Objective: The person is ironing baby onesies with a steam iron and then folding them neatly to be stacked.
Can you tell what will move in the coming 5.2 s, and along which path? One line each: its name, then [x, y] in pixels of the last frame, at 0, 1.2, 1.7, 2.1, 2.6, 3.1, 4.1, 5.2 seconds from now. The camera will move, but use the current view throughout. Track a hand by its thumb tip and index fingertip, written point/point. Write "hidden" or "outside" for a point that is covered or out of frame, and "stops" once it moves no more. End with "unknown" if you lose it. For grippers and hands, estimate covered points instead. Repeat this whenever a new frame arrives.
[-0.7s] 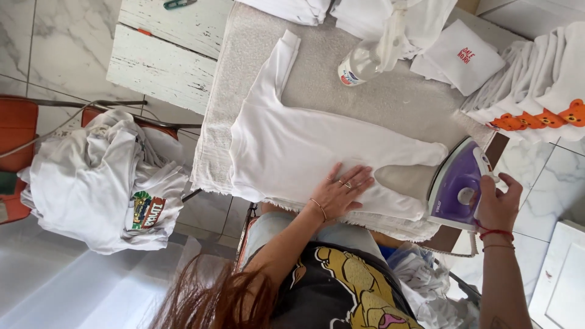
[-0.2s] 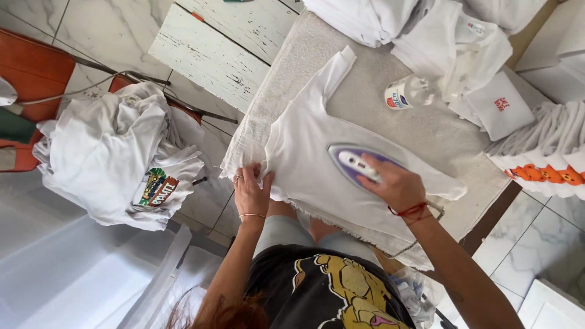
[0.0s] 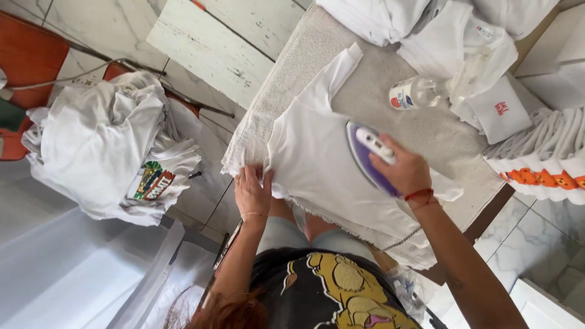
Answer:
purple and white steam iron: [377, 159] [360, 201] [461, 286] [508, 223] [496, 234] stops
white footed baby onesie: [334, 164] [334, 164] [334, 164] [336, 166] [343, 166] [348, 159] [352, 158] [349, 163]
left hand: [272, 171]/[260, 173] [262, 181]/[255, 185] [271, 189]/[263, 196] [282, 209]/[271, 209] [278, 185]/[279, 179] [307, 144]/[303, 135] [284, 157]/[289, 151] [324, 129]/[330, 107]
right hand: [370, 158]/[378, 139] [355, 207]/[360, 188] [472, 281]/[485, 269] [490, 238]/[517, 247] [412, 241]/[423, 239] [422, 223]/[424, 221] [338, 171]/[347, 156] [425, 182]/[429, 168]

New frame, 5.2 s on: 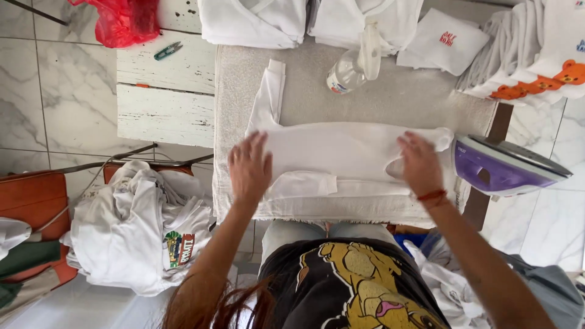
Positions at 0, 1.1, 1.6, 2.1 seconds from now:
white footed baby onesie: [334, 157] [342, 171] [335, 169] [344, 170]
left hand: [276, 155]/[270, 135] [275, 167]/[275, 154] [262, 121]/[259, 119] [281, 162]/[276, 156]
right hand: [400, 152]/[397, 138] [421, 154]/[416, 155] [433, 144]/[428, 143] [385, 160]/[382, 156]

